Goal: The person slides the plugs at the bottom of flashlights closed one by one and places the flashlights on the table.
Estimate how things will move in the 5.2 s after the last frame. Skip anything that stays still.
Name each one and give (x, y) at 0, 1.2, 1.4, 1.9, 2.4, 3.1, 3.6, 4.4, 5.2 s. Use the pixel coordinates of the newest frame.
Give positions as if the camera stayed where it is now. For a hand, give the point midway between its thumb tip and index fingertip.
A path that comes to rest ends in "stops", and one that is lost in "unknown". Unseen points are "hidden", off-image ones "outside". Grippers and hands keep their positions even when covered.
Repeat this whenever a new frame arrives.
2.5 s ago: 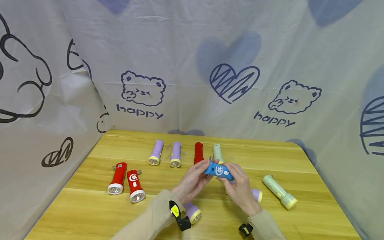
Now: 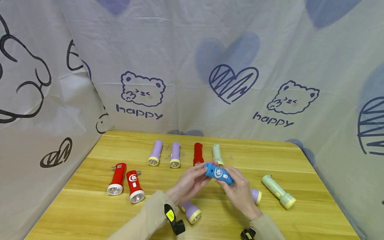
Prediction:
blue flashlight: (220, 175) (225, 186) (226, 186) (233, 181) (241, 167) (248, 149) (242, 151) (240, 157) (241, 158)
left hand: (208, 163) (209, 172) (209, 173) (206, 170) (200, 160) (207, 164) (212, 167) (212, 168) (211, 170)
right hand: (217, 172) (220, 183) (222, 183) (228, 181) (237, 168) (243, 152) (237, 155) (235, 161) (236, 161)

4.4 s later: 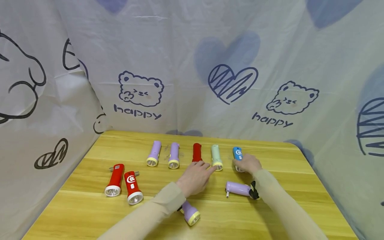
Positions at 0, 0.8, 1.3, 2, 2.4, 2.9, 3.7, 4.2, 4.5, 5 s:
purple flashlight with yellow rim: (242, 190) (242, 190) (242, 190) (242, 190) (242, 190) (242, 192) (236, 200) (227, 206) (222, 204) (217, 195)
left hand: (211, 169) (210, 171) (207, 167) (208, 178) (210, 183) (214, 186) (212, 186) (210, 181) (209, 176) (205, 167)
right hand: (234, 162) (235, 162) (245, 156) (239, 177) (235, 183) (234, 186) (231, 192) (221, 197) (215, 194) (211, 186)

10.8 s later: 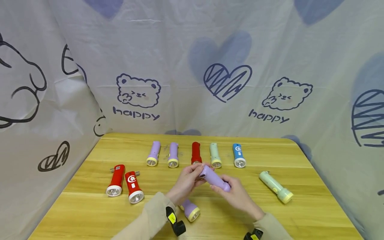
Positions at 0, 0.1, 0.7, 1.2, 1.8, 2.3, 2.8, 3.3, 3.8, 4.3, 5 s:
purple flashlight with yellow rim: (217, 180) (216, 181) (215, 192) (219, 201) (243, 184) (249, 181) (243, 190) (242, 191) (241, 192) (242, 193) (245, 194)
left hand: (206, 163) (205, 164) (206, 169) (208, 172) (218, 176) (223, 181) (224, 187) (223, 188) (222, 188) (222, 188) (229, 182)
right hand: (210, 181) (209, 182) (212, 194) (218, 201) (240, 182) (245, 182) (243, 190) (242, 191) (243, 191) (243, 190) (266, 168)

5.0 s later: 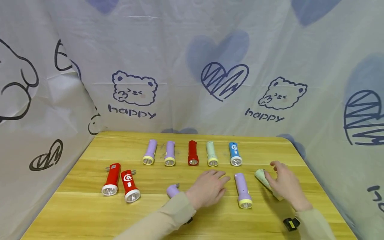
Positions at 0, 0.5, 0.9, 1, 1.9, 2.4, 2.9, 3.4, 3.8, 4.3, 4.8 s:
pale green flashlight: (269, 184) (271, 183) (271, 183) (270, 183) (259, 178) (244, 171) (228, 171) (219, 178) stops
left hand: (225, 180) (233, 184) (233, 186) (232, 186) (223, 183) (215, 175) (208, 160) stops
right hand: (262, 167) (265, 177) (262, 180) (262, 181) (251, 174) (236, 168) (221, 170) (212, 177) stops

